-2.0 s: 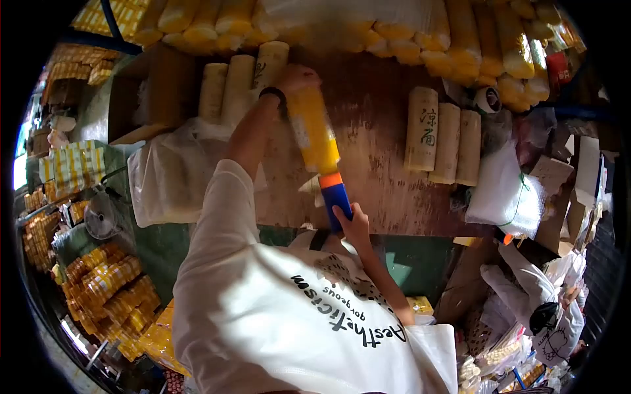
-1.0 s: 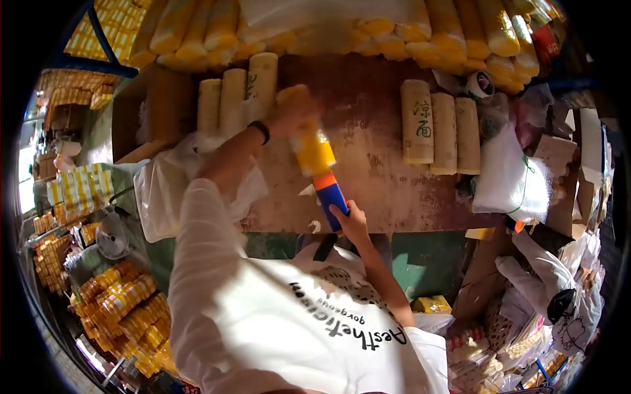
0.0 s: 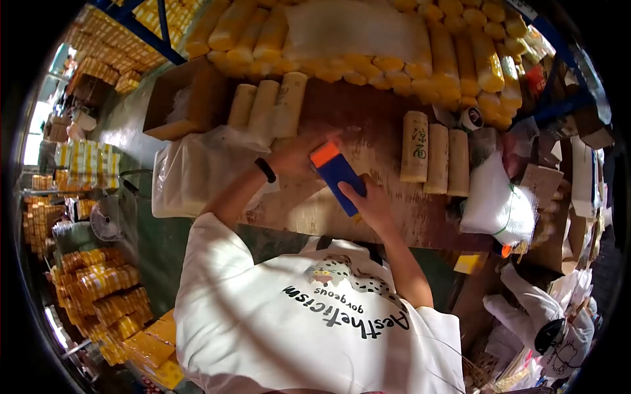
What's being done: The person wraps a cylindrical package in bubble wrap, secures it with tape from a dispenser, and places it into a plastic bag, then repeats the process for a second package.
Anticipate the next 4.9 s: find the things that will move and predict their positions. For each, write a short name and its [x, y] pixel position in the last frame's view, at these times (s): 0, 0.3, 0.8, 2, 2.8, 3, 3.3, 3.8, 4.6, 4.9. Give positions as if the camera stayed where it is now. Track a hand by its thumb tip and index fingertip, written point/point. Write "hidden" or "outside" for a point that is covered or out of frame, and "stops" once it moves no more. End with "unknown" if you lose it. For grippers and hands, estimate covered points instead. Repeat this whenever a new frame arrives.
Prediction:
blue and orange tape dispenser: [337, 176] [352, 204] [363, 192] [394, 181] [365, 156] stops
yellow-taped cylindrical package: [317, 161] [323, 156] [327, 159] [249, 4] [257, 19] stops
beige cylindrical noodle package with green lettering: [414, 147] [414, 147] [414, 147] [414, 147] [414, 147] [414, 147] [414, 147] [414, 147] [409, 166] [378, 278]
clear bubble wrap sleeve: hidden hidden hidden hidden hidden hidden [346, 29] [359, 184] [303, 248] [280, 238]
left hand: [324, 178]/[339, 136] [315, 168]/[336, 137] [323, 168]/[337, 135] [253, 36]/[257, 25] [288, 200]/[293, 197] [307, 227]/[310, 220] [330, 244]/[330, 240] [325, 228]/[322, 221] [255, 278]/[245, 272] [256, 262]/[252, 254]
right hand: [341, 186]/[355, 187] [355, 211]/[366, 211] [369, 185]/[375, 192] [397, 182]/[394, 189] [398, 110]/[405, 92] [389, 51]/[388, 36] [380, 42]/[383, 43] [329, 190]/[322, 177] [422, 159]/[407, 155] [412, 253]/[350, 290]

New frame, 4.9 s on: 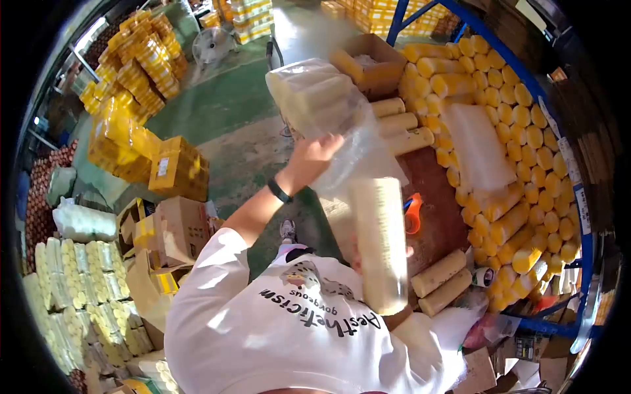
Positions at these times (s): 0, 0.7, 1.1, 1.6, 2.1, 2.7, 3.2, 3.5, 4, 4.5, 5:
beige cylindrical noodle package with green lettering: [381, 244] [377, 245] [340, 245] [337, 244] [338, 246] [368, 237] [357, 205] [358, 202] [358, 203] [363, 205] [358, 206]
clear bubble wrap sleeve: [360, 158] [370, 190] [392, 193] [396, 188] [374, 208] [366, 235] [356, 203] [355, 196] [355, 199] [362, 202] [356, 204]
left hand: [329, 150]/[335, 143] [347, 201]/[365, 191] [345, 228]/[344, 196] [327, 220]/[340, 200] [323, 212]/[322, 215] [349, 210]/[346, 220] [330, 174]/[328, 175] [327, 185]/[321, 184] [327, 209]/[339, 203] [340, 180]/[346, 177] [329, 209]/[347, 194]
right hand: [415, 254]/[352, 233] [397, 239]/[365, 230] [362, 246]/[374, 225] [376, 204]/[380, 199] [363, 238]/[370, 240] [394, 255]/[389, 260] [347, 219]/[358, 201] [374, 233]/[376, 220] [373, 245]/[375, 238] [398, 234]/[401, 230] [385, 221]/[387, 217]

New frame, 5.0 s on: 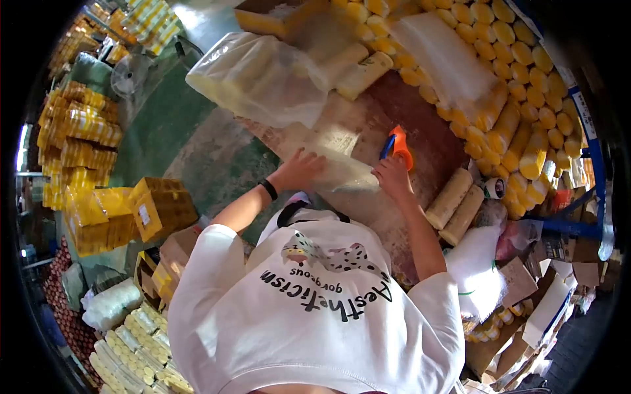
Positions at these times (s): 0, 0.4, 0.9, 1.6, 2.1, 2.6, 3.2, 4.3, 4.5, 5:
blue and orange tape dispenser: [397, 148] [397, 148] [397, 148] [397, 148] [397, 148] [397, 148] [402, 146] [384, 191] stops
beige cylindrical noodle package with green lettering: [340, 170] [344, 176] [348, 175] [347, 172] [341, 169] [331, 163] [336, 161] [363, 152] [365, 152] [368, 148]
clear bubble wrap sleeve: [338, 169] [344, 176] [348, 175] [347, 172] [341, 169] [331, 163] [339, 162] [365, 150] stops
left hand: [312, 187]/[324, 164] [317, 169]/[316, 164] [325, 169]/[325, 159] [321, 183]/[322, 180] [311, 159]/[311, 154] [358, 182]/[372, 166] [354, 177]/[369, 160] [355, 178]/[364, 178] [354, 183]/[363, 183] [357, 172]/[356, 172]
right hand: [375, 174]/[376, 169] [376, 176]/[377, 172] [371, 174]/[373, 171] [366, 189]/[365, 184] [376, 172]/[378, 171] [376, 158]/[384, 163] [385, 150]/[397, 156] [390, 210]/[391, 198] [388, 207]/[384, 193] [387, 205]/[389, 187]

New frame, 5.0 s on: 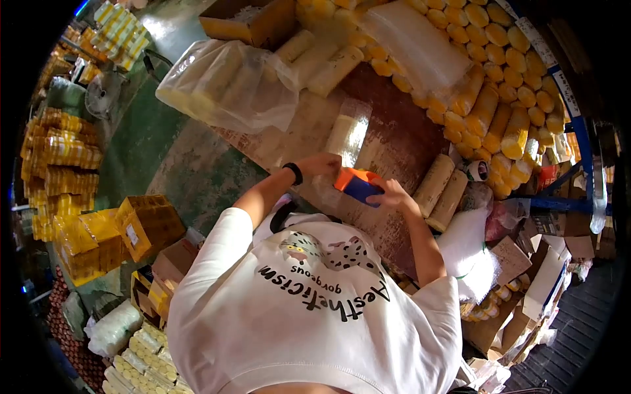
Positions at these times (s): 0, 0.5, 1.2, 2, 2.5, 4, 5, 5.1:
blue and orange tape dispenser: [360, 185] [357, 182] [377, 192] [379, 180] [373, 184] [343, 190] [318, 164] [318, 165]
beige cylindrical noodle package with green lettering: [344, 145] [340, 146] [348, 147] [345, 151] [345, 151] [342, 147] [322, 138] [320, 139]
clear bubble wrap sleeve: [345, 145] [341, 146] [349, 147] [346, 150] [346, 150] [343, 146] [323, 137] [321, 139]
left hand: [335, 170]/[334, 171] [335, 168]/[331, 164] [354, 176]/[362, 169] [322, 156]/[321, 153] [319, 168]/[313, 163] [319, 184]/[309, 155] [307, 181]/[298, 146] [305, 178]/[295, 144]
right hand: [368, 200]/[369, 182] [358, 188]/[365, 173] [380, 198]/[387, 191] [381, 185]/[389, 180] [371, 187]/[383, 187] [343, 189]/[358, 200] [315, 159]/[335, 171] [314, 161]/[335, 173]

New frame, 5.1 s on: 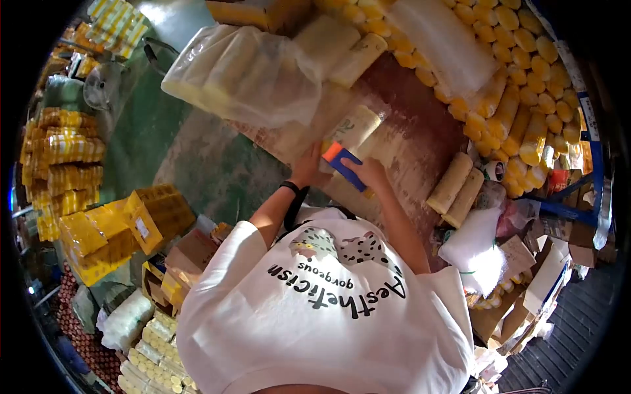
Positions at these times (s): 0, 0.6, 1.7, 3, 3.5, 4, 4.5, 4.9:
blue and orange tape dispenser: [345, 165] [354, 177] [349, 181] [355, 191] [350, 179] [399, 216] [406, 223] [403, 244]
beige cylindrical noodle package with green lettering: [346, 137] [349, 136] [341, 137] [359, 136] [350, 130] [360, 143] [388, 188] [392, 188]
clear bubble wrap sleeve: [347, 136] [350, 135] [342, 136] [360, 135] [352, 129] [362, 142] [390, 186] [394, 187]
left hand: [330, 176]/[319, 140] [327, 170]/[319, 135] [338, 144]/[323, 134] [349, 173]/[337, 140] [342, 162]/[334, 133] [347, 182]/[354, 146] [395, 212]/[402, 211] [400, 219]/[399, 217]
right hand: [342, 162]/[361, 173] [351, 170]/[364, 179] [347, 177]/[362, 189] [355, 178]/[362, 178] [352, 167]/[357, 170] [400, 221]/[406, 220] [398, 241]/[414, 233] [406, 256]/[416, 241]

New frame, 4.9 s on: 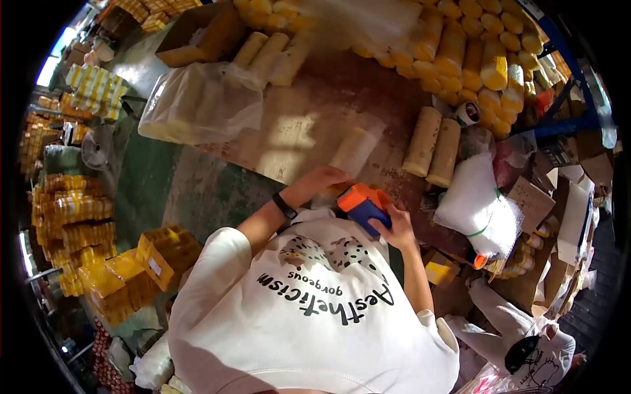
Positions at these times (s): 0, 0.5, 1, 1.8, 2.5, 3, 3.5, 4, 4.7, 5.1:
blue and orange tape dispenser: [365, 209] [399, 177] [394, 170] [342, 135] [328, 124] [332, 134] [325, 134] [329, 140] [327, 138] [324, 148]
beige cylindrical noodle package with green lettering: [348, 160] [345, 161] [345, 161] [320, 143] [303, 128] [292, 123] [291, 128] [290, 130] [297, 125] [295, 125]
clear bubble wrap sleeve: [350, 158] [346, 160] [346, 160] [321, 142] [304, 127] [293, 122] [292, 128] [291, 130] [298, 124] [296, 124]
left hand: [347, 180]/[350, 181] [337, 120]/[338, 123] [340, 136]/[326, 124] [322, 168]/[305, 138] [303, 149]/[289, 121] [288, 138]/[279, 114] [295, 147]/[285, 118] [290, 142]/[281, 112] stops
right hand: [371, 220]/[380, 202] [404, 181]/[410, 174] [396, 168]/[405, 170] [344, 132]/[361, 142] [325, 119]/[345, 132] [331, 130]/[349, 138] [322, 127]/[340, 141] [328, 130]/[346, 142] [327, 123]/[335, 123] [320, 132]/[325, 136]

